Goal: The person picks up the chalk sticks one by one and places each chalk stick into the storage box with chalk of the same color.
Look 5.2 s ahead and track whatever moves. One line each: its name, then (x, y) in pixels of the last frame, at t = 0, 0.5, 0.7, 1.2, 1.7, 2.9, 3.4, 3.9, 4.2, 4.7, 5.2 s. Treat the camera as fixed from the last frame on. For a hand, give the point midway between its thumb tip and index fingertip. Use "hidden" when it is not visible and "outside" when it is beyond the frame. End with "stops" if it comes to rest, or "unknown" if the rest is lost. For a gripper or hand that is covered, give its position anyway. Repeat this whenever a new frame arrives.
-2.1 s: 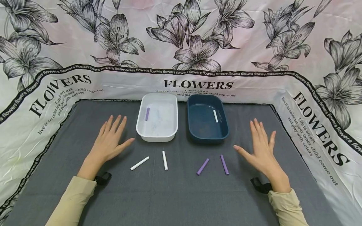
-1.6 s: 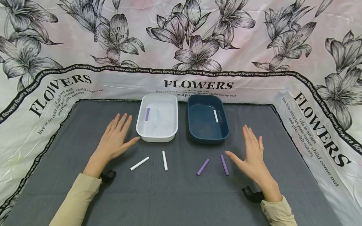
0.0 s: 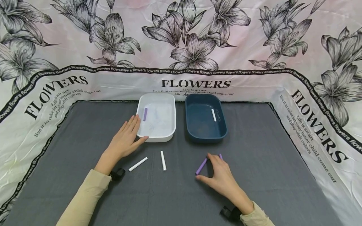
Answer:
purple chalk stick: (201, 166) (201, 166) (200, 166) (198, 165) (192, 161) (183, 143) (179, 128) (173, 112) (167, 104) (160, 97) (155, 98)
right hand: (205, 164) (204, 164) (204, 164) (202, 162) (195, 158) (186, 140) (183, 126) (176, 111) (171, 102) (165, 96) (160, 96)

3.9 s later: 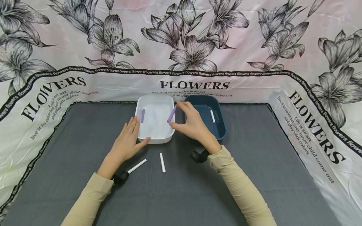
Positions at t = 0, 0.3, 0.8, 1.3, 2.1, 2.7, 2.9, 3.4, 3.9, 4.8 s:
purple chalk stick: (172, 114) (166, 105) (159, 99) (154, 99) (154, 104) (154, 110) (154, 112) (155, 115) stops
right hand: (176, 112) (170, 104) (164, 97) (159, 97) (159, 102) (157, 108) (157, 110) (158, 114) (157, 115) (162, 102)

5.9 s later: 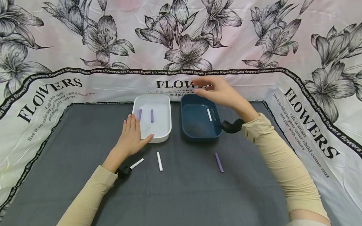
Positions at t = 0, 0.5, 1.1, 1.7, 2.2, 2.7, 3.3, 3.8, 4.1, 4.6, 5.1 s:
purple chalk stick: (219, 163) (219, 163) (219, 163) (219, 163) (219, 163) (217, 162) (214, 160) (204, 160) (196, 158) (181, 157) (172, 151)
right hand: (196, 87) (222, 90) (237, 122) (223, 153) (218, 162) (218, 161) (215, 159) (205, 159) (197, 157) (182, 156) (173, 151)

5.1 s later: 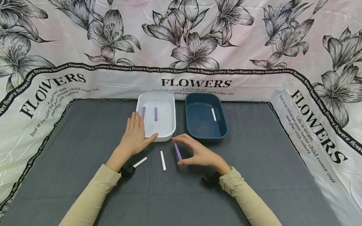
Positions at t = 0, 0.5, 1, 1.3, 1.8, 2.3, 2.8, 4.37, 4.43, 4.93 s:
purple chalk stick: (178, 152) (176, 139) (175, 122) (172, 114) (171, 110) (170, 109) hidden hidden hidden hidden
right hand: (178, 151) (176, 138) (175, 122) (173, 114) (172, 110) (170, 110) (169, 110) (170, 116) stops

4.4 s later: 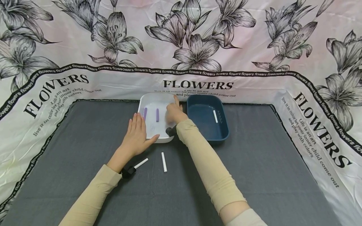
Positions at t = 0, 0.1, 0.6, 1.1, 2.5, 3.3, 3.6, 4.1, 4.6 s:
right hand: (172, 118) (171, 118) (172, 117) (171, 115) (171, 104) (192, 97) (209, 99) (226, 111) (225, 124)

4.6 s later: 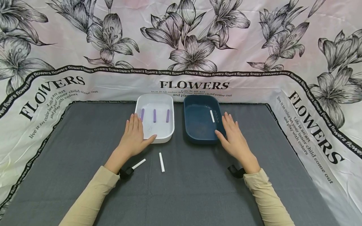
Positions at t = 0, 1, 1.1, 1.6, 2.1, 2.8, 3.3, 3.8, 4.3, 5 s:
white chalk stick: (162, 162) (162, 162) (162, 162) (162, 162) (162, 162) (162, 162) (162, 164) (162, 164) (163, 163) (172, 160)

